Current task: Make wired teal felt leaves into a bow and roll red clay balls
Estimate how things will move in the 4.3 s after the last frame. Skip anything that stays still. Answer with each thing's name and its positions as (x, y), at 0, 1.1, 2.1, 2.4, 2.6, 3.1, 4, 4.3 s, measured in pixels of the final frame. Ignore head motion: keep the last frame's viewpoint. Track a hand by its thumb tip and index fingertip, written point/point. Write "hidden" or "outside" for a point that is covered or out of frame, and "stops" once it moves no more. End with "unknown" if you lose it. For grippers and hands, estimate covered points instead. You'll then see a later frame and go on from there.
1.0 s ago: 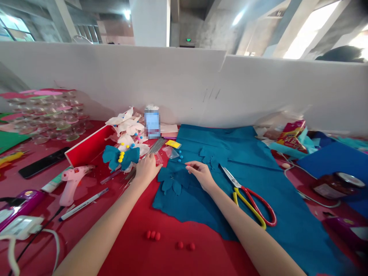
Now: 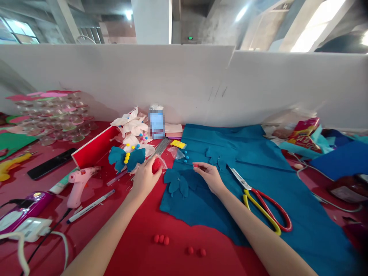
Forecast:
small red clay ball: (195, 166) (176, 186) hidden hidden hidden hidden (187, 194) (183, 191)
left hand: (159, 167)/(158, 156) (174, 185)/(178, 187) unknown
right hand: (194, 167)/(192, 164) (173, 191)/(167, 182) (152, 232)/(141, 201) (154, 265)/(143, 209) (161, 204)/(148, 189) (156, 212)/(150, 193) (182, 198)/(182, 192) (180, 196)/(178, 188)

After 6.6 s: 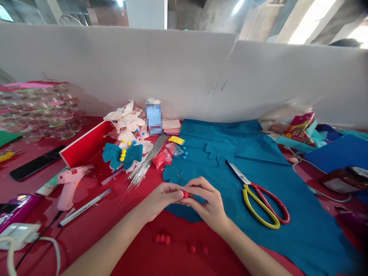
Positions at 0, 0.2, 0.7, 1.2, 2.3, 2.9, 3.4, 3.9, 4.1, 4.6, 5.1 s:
small red clay ball: (185, 194) (185, 194) (193, 188) (188, 171) (188, 169) hidden hidden hidden hidden hidden hidden
left hand: (185, 193)/(189, 195) (184, 193)/(188, 194) (169, 185)/(165, 191) (165, 191)/(164, 188) (160, 177)/(159, 173) (160, 176)/(159, 173) (160, 175)/(158, 173) (159, 173)/(157, 172) (157, 172)/(155, 171) (170, 203)/(174, 198) (196, 256)/(195, 241)
right hand: (183, 201)/(180, 191) (182, 201)/(179, 191) (199, 173)/(183, 175) (208, 169)/(190, 166) (207, 168)/(191, 165) (181, 131)/(178, 130) (195, 136)/(188, 131) (218, 174)/(215, 173) (216, 175)/(212, 175) (218, 202)/(211, 195) (205, 262)/(198, 239)

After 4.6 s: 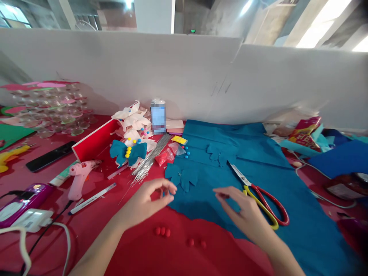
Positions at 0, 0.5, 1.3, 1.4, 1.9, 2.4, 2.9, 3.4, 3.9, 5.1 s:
wired teal felt bow: (181, 176) (181, 176) (181, 176) (181, 176) (179, 173) (187, 172) (190, 179) (182, 182) (182, 182) hidden
wired teal felt bow: (218, 154) (218, 154) (218, 154) (218, 154) (218, 154) (218, 154) (218, 154) (218, 154) (219, 149) (194, 184)
left hand: (171, 198)/(175, 194) (195, 249)/(194, 235) (170, 170)/(170, 167) (171, 171)/(168, 168) (165, 167)/(165, 169) (172, 174)/(174, 174) (170, 180)/(179, 180) (171, 170)/(166, 158) (164, 164)/(163, 151) (183, 177)/(181, 178)
right hand: (218, 200)/(211, 193) (203, 255)/(197, 234) (232, 159)/(230, 159) (217, 165)/(214, 164) (191, 181)/(190, 169) (206, 178)/(199, 176) (212, 197)/(200, 198) (230, 152)/(234, 149) (226, 150)/(227, 148) (198, 185)/(193, 178)

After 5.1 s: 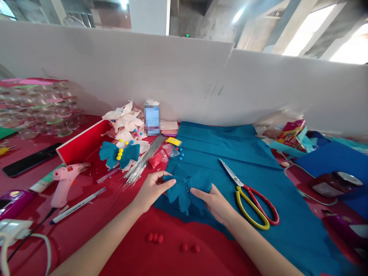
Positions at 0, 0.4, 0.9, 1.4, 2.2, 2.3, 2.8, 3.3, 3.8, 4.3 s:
left hand: (176, 179)/(174, 180) (177, 180)/(175, 180) (178, 182)/(176, 182) (181, 186)/(176, 177) (177, 184)/(175, 172) (176, 184)/(175, 171) (178, 182)/(176, 169) (187, 190)/(187, 186) (185, 193)/(184, 185) (186, 189)/(187, 183)
right hand: (191, 187)/(187, 180) (190, 188)/(187, 183) (189, 188)/(184, 182) (186, 189)/(181, 188) (185, 190)/(181, 191) (184, 190)/(182, 195) (191, 185)/(187, 184) (189, 187)/(187, 188) (190, 189)/(187, 191) (191, 184)/(189, 192)

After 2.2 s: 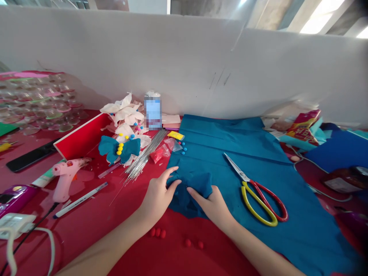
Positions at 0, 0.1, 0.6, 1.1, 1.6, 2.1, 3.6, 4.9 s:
left hand: (179, 179)/(177, 167) (178, 179)/(178, 166) (181, 177)/(179, 164) (190, 186)/(190, 182) (189, 189)/(187, 180) (189, 184)/(191, 179) (186, 181)/(183, 189) (188, 186)/(185, 181)
right hand: (188, 186)/(184, 187) (188, 186)/(185, 190) (194, 181)/(190, 180) (193, 183)/(190, 183) (193, 185)/(191, 187) (195, 180)/(193, 187) (188, 185)/(189, 190) (193, 181)/(194, 187)

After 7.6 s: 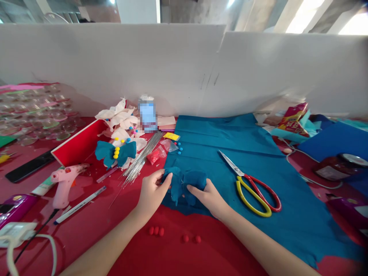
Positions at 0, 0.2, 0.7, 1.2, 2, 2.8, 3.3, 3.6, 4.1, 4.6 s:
wired teal felt bow: hidden hidden hidden (174, 182) (173, 177) (183, 175) (185, 183) (183, 184) stops
wired teal felt bow: (183, 183) (180, 181) (181, 181) (220, 156) (214, 153) stops
left hand: (173, 175)/(174, 179) (170, 173)/(170, 180) (171, 173)/(172, 171) (152, 163)/(158, 159) (169, 178)/(167, 173) (174, 176)/(173, 171) (177, 178)/(176, 175) (179, 179)/(176, 177) stops
right hand: (185, 183)/(185, 185) (192, 175)/(192, 178) (193, 173)/(200, 181) (222, 151)/(228, 160) (183, 164)/(186, 167) (192, 175)/(191, 178) (188, 178)/(191, 175) (184, 182)/(188, 178) (183, 182)/(188, 179) (182, 184)/(185, 185)

